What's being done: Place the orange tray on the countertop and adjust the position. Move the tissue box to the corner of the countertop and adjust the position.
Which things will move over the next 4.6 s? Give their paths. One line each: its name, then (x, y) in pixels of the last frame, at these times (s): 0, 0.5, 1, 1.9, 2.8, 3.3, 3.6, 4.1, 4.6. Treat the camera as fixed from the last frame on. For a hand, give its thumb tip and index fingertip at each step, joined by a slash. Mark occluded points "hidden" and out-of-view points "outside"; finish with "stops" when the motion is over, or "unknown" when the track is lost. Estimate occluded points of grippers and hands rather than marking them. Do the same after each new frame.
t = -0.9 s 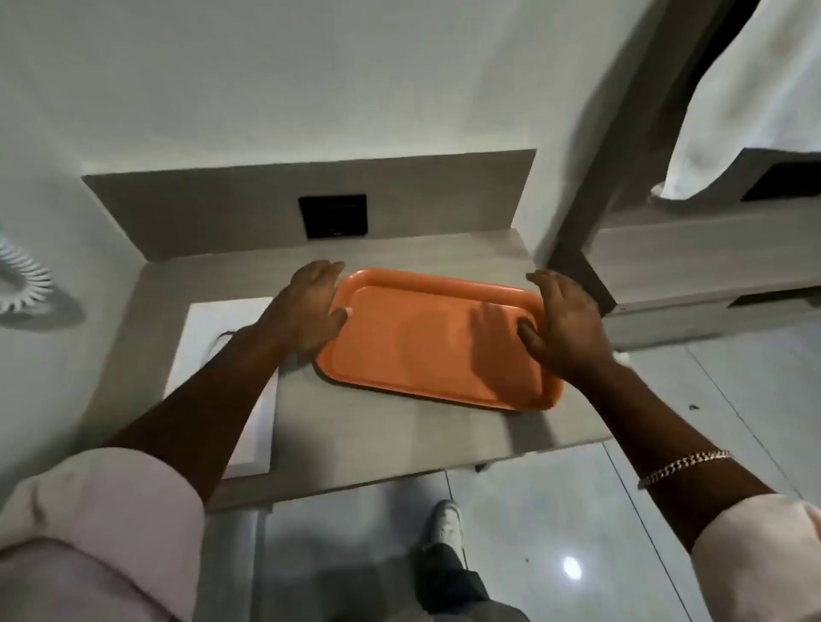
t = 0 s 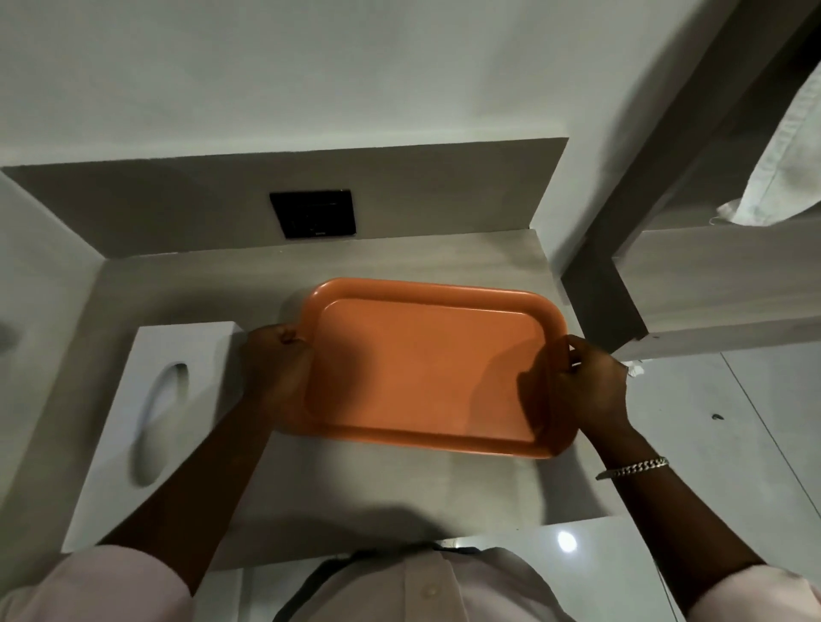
orange plastic tray: (428, 365) (415, 317) (412, 318) (409, 298) stops
white tissue box: (160, 426) (160, 426) (160, 426) (160, 426) (160, 426) (160, 426) (134, 423) (75, 396) (54, 395)
left hand: (300, 346)/(316, 338) (288, 315)/(297, 312) (298, 321)/(290, 298) (403, 392)/(380, 341) (285, 398)/(231, 357) (228, 440)/(122, 408) (217, 431)/(109, 402) (157, 408)/(51, 378) (129, 432)/(52, 406)
right hand: (560, 370)/(553, 363) (526, 288)/(523, 291) (515, 289)/(527, 281) (416, 390)/(430, 342) (327, 423)/(324, 365) (261, 472)/(250, 415) (264, 478)/(255, 422) (266, 481)/(255, 423) (220, 477)/(205, 416)

